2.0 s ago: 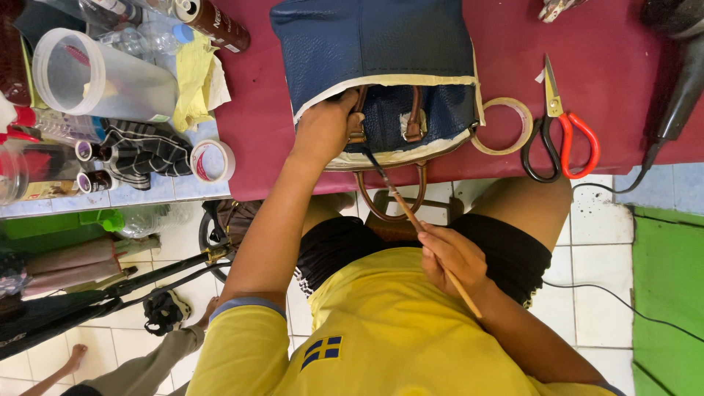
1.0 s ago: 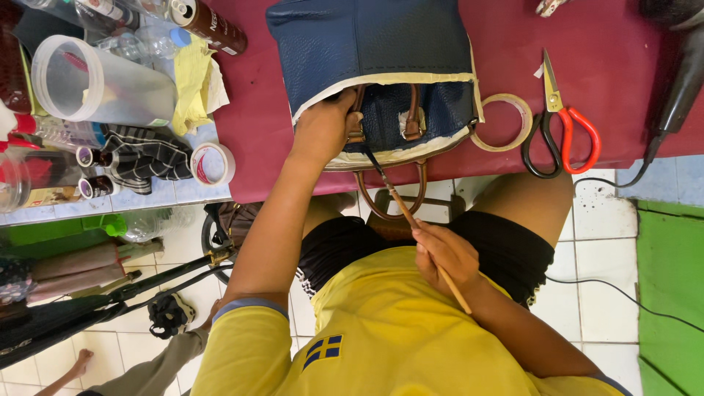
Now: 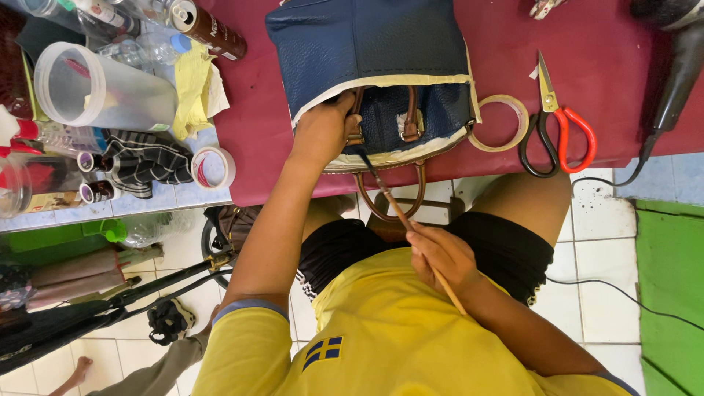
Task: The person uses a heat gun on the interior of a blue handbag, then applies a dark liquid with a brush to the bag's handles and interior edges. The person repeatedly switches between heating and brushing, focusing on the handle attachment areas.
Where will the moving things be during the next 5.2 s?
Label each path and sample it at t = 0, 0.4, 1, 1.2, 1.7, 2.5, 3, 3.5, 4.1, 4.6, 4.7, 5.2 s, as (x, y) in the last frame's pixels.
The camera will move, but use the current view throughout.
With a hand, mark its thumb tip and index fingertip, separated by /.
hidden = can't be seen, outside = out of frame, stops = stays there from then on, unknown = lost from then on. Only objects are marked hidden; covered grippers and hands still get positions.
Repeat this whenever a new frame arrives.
wooden paintbrush: (410, 231) (401, 231) (403, 231) (412, 230) (409, 233) (413, 232) (423, 230) (427, 230) (409, 228) (408, 216) stops
right hand: (416, 250)/(407, 243) (408, 253)/(399, 243) (409, 253)/(400, 243) (417, 252)/(408, 242) (413, 254)/(404, 245) (416, 254)/(407, 243) (423, 247)/(416, 238) (425, 249)/(419, 239) (417, 246)/(408, 239) (413, 233)/(405, 226) (415, 236)/(407, 230) (409, 238)/(402, 230)

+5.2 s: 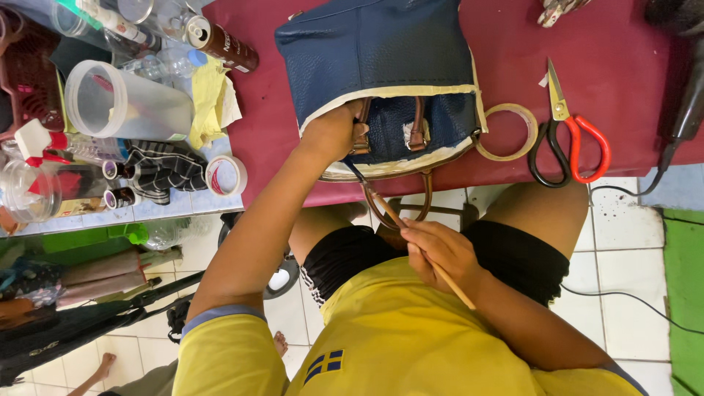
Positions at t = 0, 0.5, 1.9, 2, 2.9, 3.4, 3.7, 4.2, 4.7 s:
wooden paintbrush: (408, 232) (405, 234) (423, 240) (423, 239) (443, 228) (417, 216) (421, 211) (425, 206) (418, 210)
right hand: (411, 249)/(405, 241) (408, 251)/(401, 243) (425, 256)/(417, 247) (427, 256)/(419, 246) (441, 245)/(434, 237) (422, 228)/(411, 222) (424, 218)/(413, 215) (425, 212)/(415, 211) (419, 218)/(407, 213)

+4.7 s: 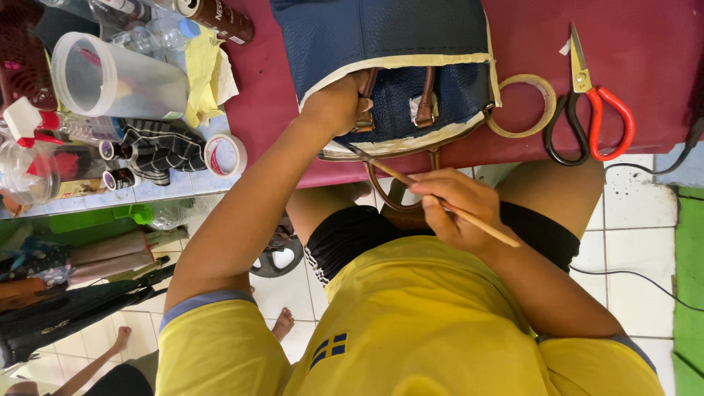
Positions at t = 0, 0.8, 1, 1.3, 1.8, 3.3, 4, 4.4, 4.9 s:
left hand: (373, 107)/(367, 88) (371, 108)/(364, 94) (371, 108)/(364, 94) (371, 109)/(362, 98) (371, 109)/(362, 100) (371, 108)/(359, 102) (370, 108)/(364, 95) (371, 107)/(362, 102) (373, 107)/(360, 103)

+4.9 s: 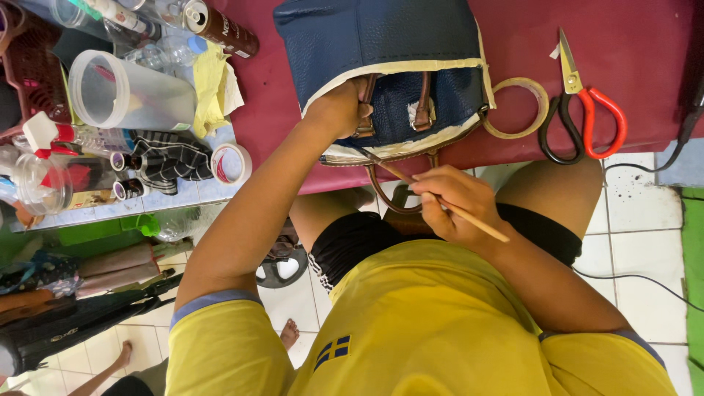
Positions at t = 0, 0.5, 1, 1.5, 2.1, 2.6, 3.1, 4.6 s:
wooden paintbrush: (424, 190) (427, 188) (427, 189) (425, 190) (412, 187) (405, 190) (427, 198) (407, 200)
right hand: (425, 194)/(413, 196) (424, 193)/(411, 193) (426, 193)/(413, 194) (424, 195)/(411, 192) (414, 195)/(401, 191) (401, 196)/(389, 192) (424, 202)/(412, 202) (401, 208)/(394, 203)

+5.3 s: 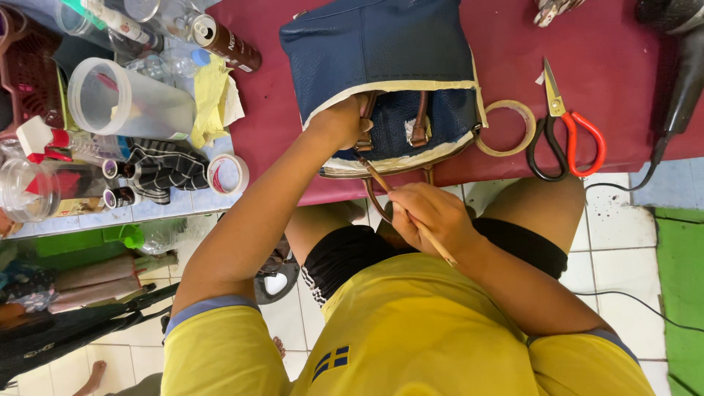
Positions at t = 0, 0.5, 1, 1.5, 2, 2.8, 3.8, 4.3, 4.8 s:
wooden paintbrush: (403, 205) (407, 209) (413, 218) (423, 221) (417, 229) (428, 221) (428, 200) (425, 195) (418, 188)
right hand: (396, 209)/(389, 208) (403, 212)/(394, 211) (410, 226)/(401, 222) (421, 234)/(413, 228) (416, 243)/(408, 234) (425, 237)/(418, 229) (426, 209)/(419, 207) (428, 205)/(419, 204) (424, 198)/(415, 199)

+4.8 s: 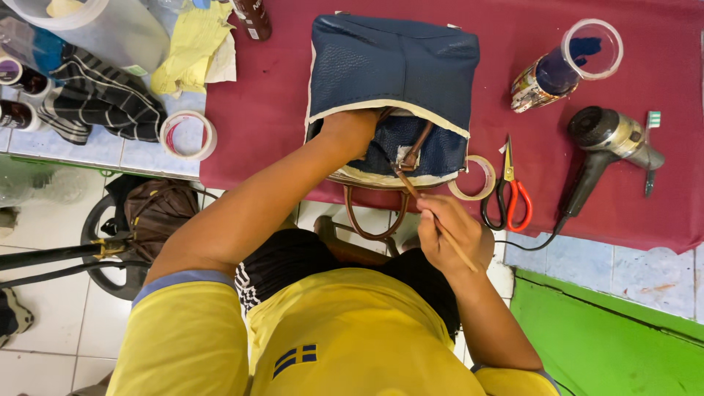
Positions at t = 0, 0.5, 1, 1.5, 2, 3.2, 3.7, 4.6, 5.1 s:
wooden paintbrush: (425, 206) (434, 213) (428, 229) (428, 236) (421, 228) (401, 238) (464, 268) (628, 56) (615, 60)
left hand: (375, 139)/(366, 125) (375, 141)/(368, 125) (372, 143)/(368, 124) (372, 143)/(370, 124) (371, 144)/(371, 122) (364, 145)/(369, 119) (368, 148)/(379, 120) stops
right hand: (428, 216)/(417, 215) (440, 220)/(428, 219) (431, 234)/(422, 233) (429, 239)/(421, 237) (429, 238)/(418, 236) (414, 251)/(404, 246) (493, 287)/(480, 275) (634, 57)/(631, 65) (574, 182)/(607, 189)

